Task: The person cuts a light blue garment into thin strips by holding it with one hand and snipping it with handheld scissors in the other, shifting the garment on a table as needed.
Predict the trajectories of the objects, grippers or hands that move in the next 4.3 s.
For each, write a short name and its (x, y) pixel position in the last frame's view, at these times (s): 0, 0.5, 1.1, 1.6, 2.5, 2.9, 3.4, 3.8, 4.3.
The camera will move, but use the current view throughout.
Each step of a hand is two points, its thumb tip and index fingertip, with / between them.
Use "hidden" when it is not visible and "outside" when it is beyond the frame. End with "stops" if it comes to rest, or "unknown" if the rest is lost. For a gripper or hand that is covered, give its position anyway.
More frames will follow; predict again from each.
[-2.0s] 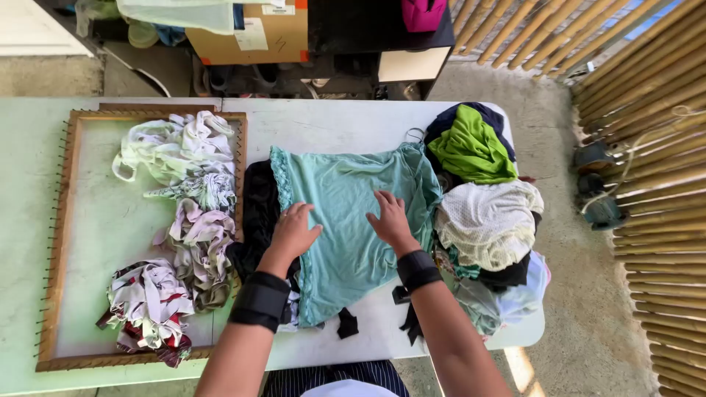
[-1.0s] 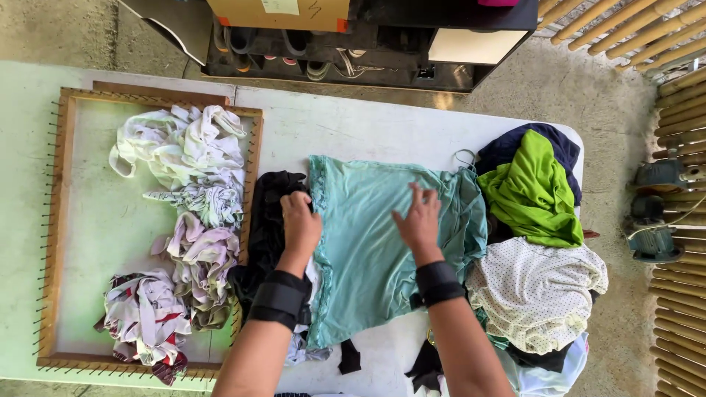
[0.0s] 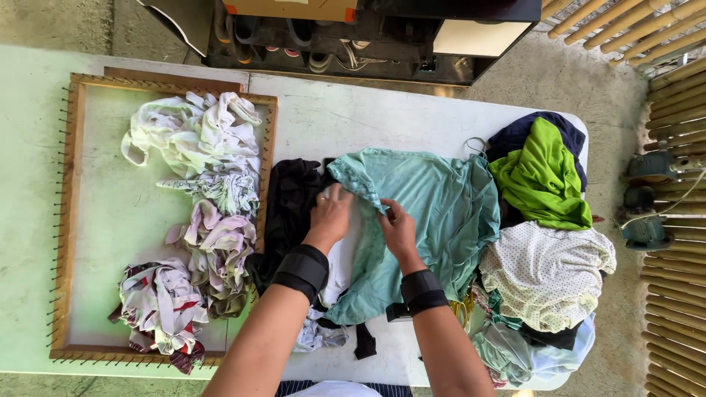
light blue lace-trimmed camisole: (414, 226) (408, 224) (407, 223) (408, 226) (399, 224) (404, 222) (412, 227) (395, 229) (408, 224)
left hand: (346, 212)/(355, 203) (336, 217)/(339, 203) (341, 203)/(353, 166) (352, 282)/(347, 271) (352, 308)/(340, 289) (349, 341)/(357, 328) (360, 295)/(364, 267) (351, 306)/(326, 284) (341, 328)/(325, 288)
right hand: (379, 214)/(380, 203) (372, 210)/(378, 173) (376, 263)/(391, 239) (384, 294)/(388, 288) (402, 303)/(404, 299) (367, 300)/(365, 281) (392, 305)/(392, 282) (444, 304)/(454, 301) (459, 320)/(472, 307)

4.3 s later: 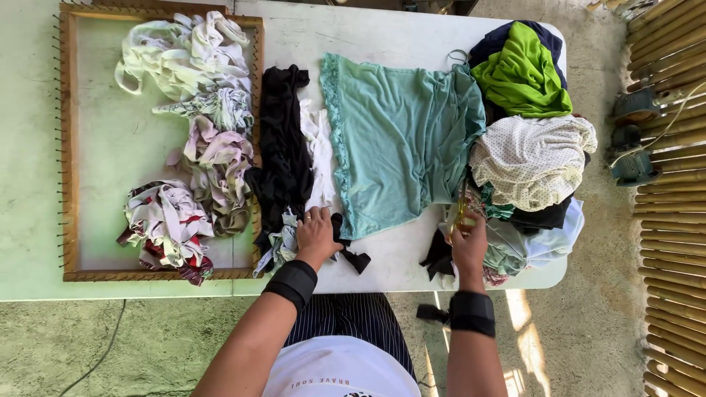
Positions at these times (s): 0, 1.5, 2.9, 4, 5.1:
light blue lace-trimmed camisole: (399, 141) (388, 150) (405, 135) (399, 126) (405, 125)
gold-handled scissors: (461, 210) (395, 162) (366, 210) (374, 277) (351, 245)
small black fabric scrap: (354, 258) (325, 261) stops
left hand: (341, 247)/(323, 210) (370, 113)/(370, 100) (350, 215)/(340, 210) (357, 209)/(339, 198) (347, 215)/(333, 199)
right hand: (454, 227)/(466, 215) (386, 176)/(398, 161) (358, 231)/(365, 216) (373, 302)/(379, 283) (347, 263)/(352, 249)

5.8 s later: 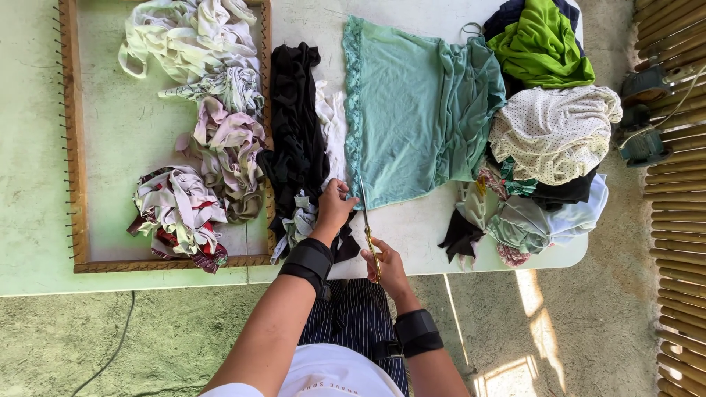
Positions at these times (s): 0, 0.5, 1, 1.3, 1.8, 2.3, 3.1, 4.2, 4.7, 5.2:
gold-handled scissors: (367, 232) (369, 231) (387, 251) (401, 258) (381, 248) (369, 222) (369, 212) (368, 194) (367, 178) (366, 174)
left hand: (358, 198)/(345, 190) (360, 192)/(347, 184) (357, 186)/(351, 188) (357, 183)/(351, 182) (359, 186)/(347, 179) (361, 181)/(360, 189) (359, 186)/(357, 184) (361, 192)/(357, 193) (363, 195)/(356, 198) (363, 199)/(355, 206)
right hand: (362, 251)/(370, 240) (366, 249)/(368, 239) (391, 270)/(388, 258) (410, 284)/(401, 266) (381, 266)/(378, 254) (366, 243)/(370, 231) (366, 232)/(368, 224) (361, 211)/(368, 205) (360, 196)/(365, 191) (358, 191)/(367, 186)

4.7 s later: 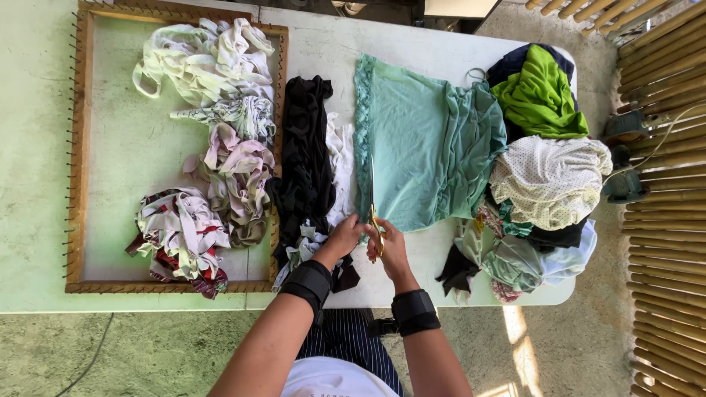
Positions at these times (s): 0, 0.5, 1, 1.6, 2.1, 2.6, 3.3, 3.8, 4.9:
light blue lace-trimmed camisole: (424, 146) (421, 150) (420, 153) (421, 154) stops
gold-handled scissors: (373, 208) (372, 204) (371, 205) (373, 191) (374, 184) (374, 173) (372, 155) (373, 143) (370, 130)
left hand: (365, 222)/(358, 224) (365, 225)/(356, 231) (363, 231)/(359, 237) (364, 233)/(362, 240) (363, 239)/(362, 243) (364, 241)/(359, 247) (363, 245)/(358, 250) (364, 242)/(356, 248) (354, 168)/(355, 163)
right hand: (366, 227)/(369, 220) (364, 221)/(371, 214) (366, 223)/(371, 218) (366, 205)/(369, 201) (368, 200)/(370, 197) (369, 186)/(371, 185) (366, 167)/(369, 167) (365, 155)/(369, 156) (362, 146)/(368, 143)

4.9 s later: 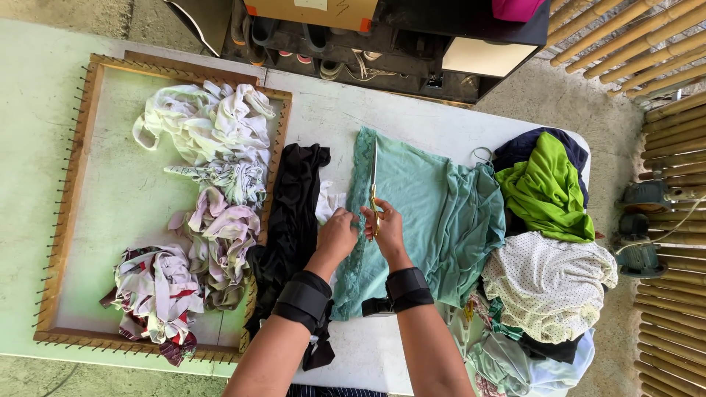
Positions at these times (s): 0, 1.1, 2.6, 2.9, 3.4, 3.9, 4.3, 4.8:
gold-handled scissors: (373, 191) (381, 225) (434, 229) (425, 236) (399, 261) (397, 289) (375, 307) (385, 325)
left hand: (351, 229)/(354, 222) (336, 223)/(332, 198) (349, 214)/(358, 177) (357, 243)/(359, 229) (343, 297)/(343, 292) (329, 307)/(326, 301) (359, 291)/(348, 282) (363, 290)/(354, 285)
right hand: (362, 209)/(370, 202) (372, 245)/(379, 234) (416, 241)/(435, 227) (412, 245)/(430, 230) (385, 281)/(396, 263) (386, 306)/(399, 285) (365, 332)/(378, 307) (373, 351)/(386, 326)

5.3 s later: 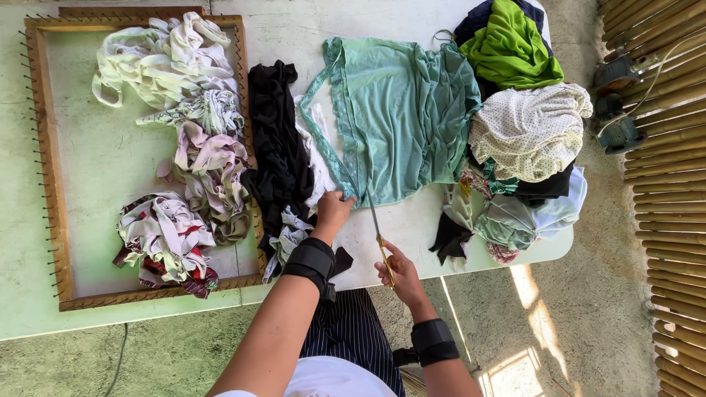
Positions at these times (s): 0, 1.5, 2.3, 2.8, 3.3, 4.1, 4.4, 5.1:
gold-handled scissors: (378, 237) (353, 217) (351, 214) (350, 212) (351, 199) (351, 180) (350, 175) (349, 153)
left hand: (357, 198)/(343, 206) (345, 205)/(343, 179) (342, 208)/(342, 181) (342, 209)/(341, 181) (343, 211)/(343, 183) (342, 215)/(342, 191) (341, 215)/(342, 194) (341, 218)/(341, 199)
right hand: (375, 264)/(383, 241) (349, 236)/(353, 222) (346, 233)/(351, 219) (342, 231)/(352, 217) (342, 217)/(352, 206) (344, 196)/(352, 189) (341, 191)/(351, 182) (341, 169)/(349, 162)

